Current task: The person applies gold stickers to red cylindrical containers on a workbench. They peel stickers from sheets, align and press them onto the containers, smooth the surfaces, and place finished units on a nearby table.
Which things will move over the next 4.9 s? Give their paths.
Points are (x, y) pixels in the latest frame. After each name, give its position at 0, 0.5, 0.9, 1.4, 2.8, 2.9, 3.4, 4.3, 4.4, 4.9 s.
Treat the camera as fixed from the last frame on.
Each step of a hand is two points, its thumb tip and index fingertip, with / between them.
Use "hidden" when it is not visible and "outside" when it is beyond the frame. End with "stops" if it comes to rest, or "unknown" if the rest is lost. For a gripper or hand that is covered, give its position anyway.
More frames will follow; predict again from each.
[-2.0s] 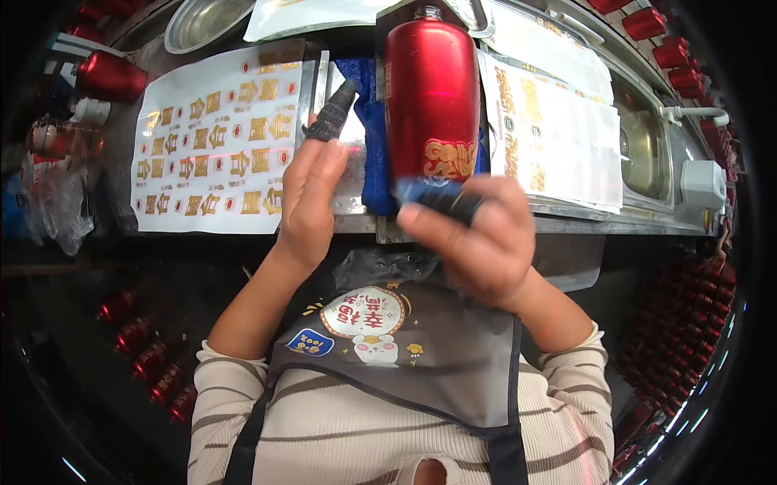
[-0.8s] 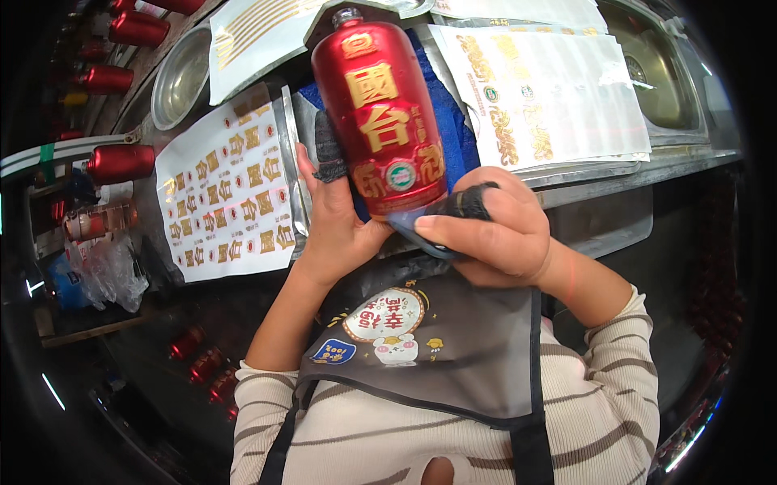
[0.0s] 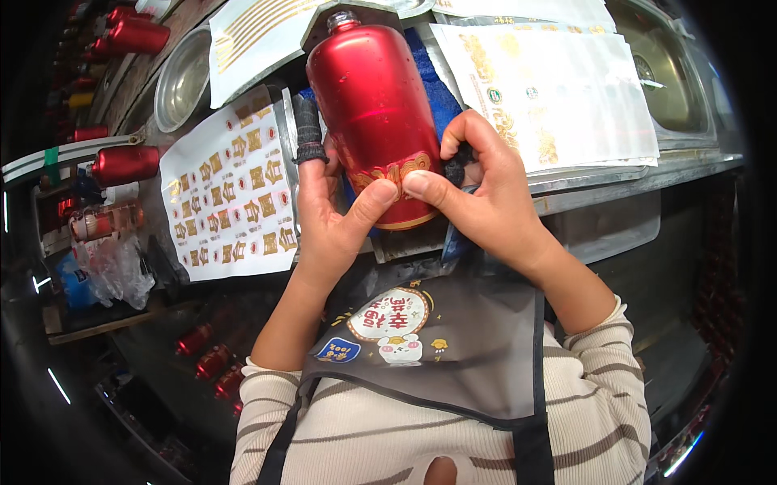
red bottle with gold labels: (374, 121) (378, 121) (376, 121) (373, 106) (385, 110) (385, 111) (386, 115) (382, 118) (385, 115) (392, 113)
blue scraper: (456, 238) (469, 232) (467, 231) hidden (433, 233) (439, 225) (469, 172) (490, 203) (484, 219) (482, 235)
left hand: (391, 183)/(348, 131) (397, 179)/(352, 132) (398, 185)/(350, 133) (412, 198)/(335, 129) (432, 194)/(395, 119) (433, 192)/(401, 116) (423, 208)/(339, 116) (405, 159)/(364, 134) (391, 160)/(349, 141) (392, 192)/(353, 128)
right hand: (411, 180)/(450, 156) (418, 161)/(453, 160) (419, 167)/(448, 159) (371, 193)/(360, 165) (453, 213)/(433, 210) (448, 224)/(426, 225) (464, 196)/(442, 184) (473, 147)/(473, 140) (465, 169)/(459, 145) (446, 174)/(464, 141)

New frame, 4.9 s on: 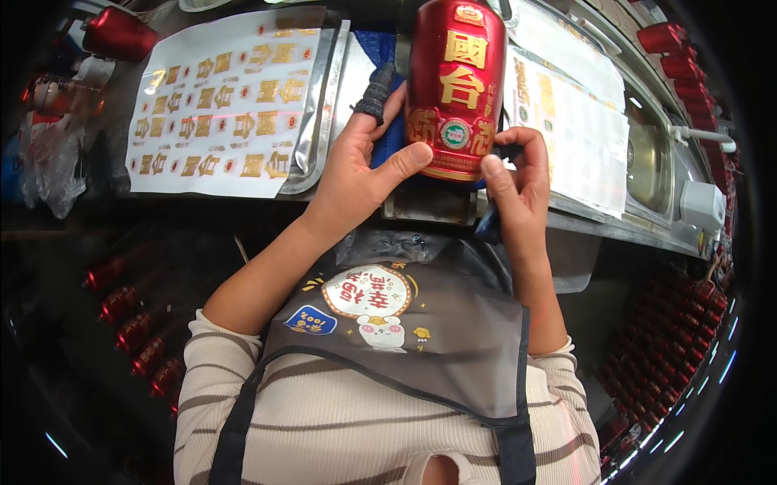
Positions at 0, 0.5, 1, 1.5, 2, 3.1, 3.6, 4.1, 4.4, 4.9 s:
red bottle with gold labels: (455, 85) (451, 84) (441, 82) (431, 76) (423, 80) (237, 443) (253, 462) (249, 452) stops
left hand: (434, 151)/(404, 83) (428, 148)/(398, 83) (433, 178)/(430, 137) (397, 187)/(387, 135) outside/(398, 14) (222, 453)/(229, 458) (249, 472)/(254, 474) (244, 463)/(246, 467) (218, 453)/(223, 454) (129, 160)/(113, 157)
right hand: (480, 156)/(497, 138) (469, 156)/(494, 134) (454, 193)/(468, 166) (445, 192)/(461, 160) (417, 164)/(477, 89) (395, 181)/(393, 172) (389, 183)/(390, 173) (320, 192)/(325, 184) (326, 194)/(332, 186) (396, 223)/(402, 211)

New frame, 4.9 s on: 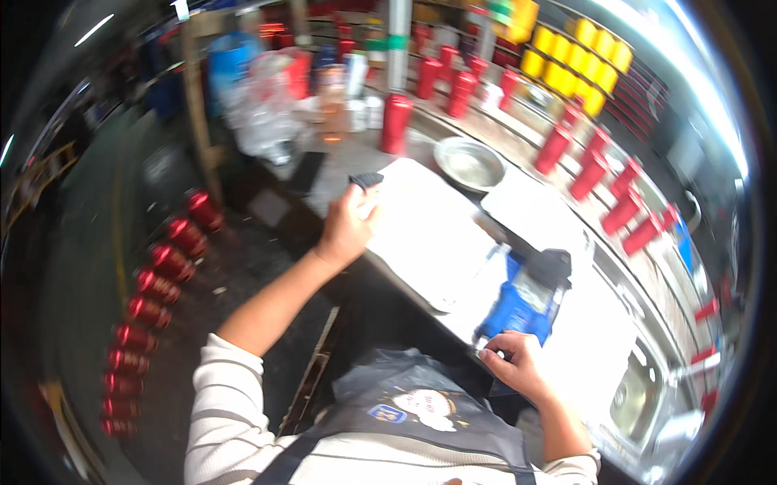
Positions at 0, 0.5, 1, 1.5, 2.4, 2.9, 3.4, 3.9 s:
plain red bottle: (395, 124) (384, 124) (486, 244) (534, 324) (540, 308) stops
blue scraper: hidden (561, 404) (526, 369) (540, 376) (558, 387) (558, 383) (559, 374) (580, 348)
left hand: (377, 204)/(371, 191) (404, 110)/(371, 94) (481, 180)/(485, 179) (570, 303)/(545, 289) (477, 230)/(476, 220) (495, 202)/(487, 197) (490, 199)/(481, 186) (520, 160)/(504, 155)
right hand: (484, 356)/(487, 355) (566, 370)/(563, 375) (514, 342)/(530, 297) (510, 369)/(555, 327) (563, 355)/(582, 330) (565, 352)/(578, 333) (565, 345)/(576, 326) (585, 322)/(596, 302)

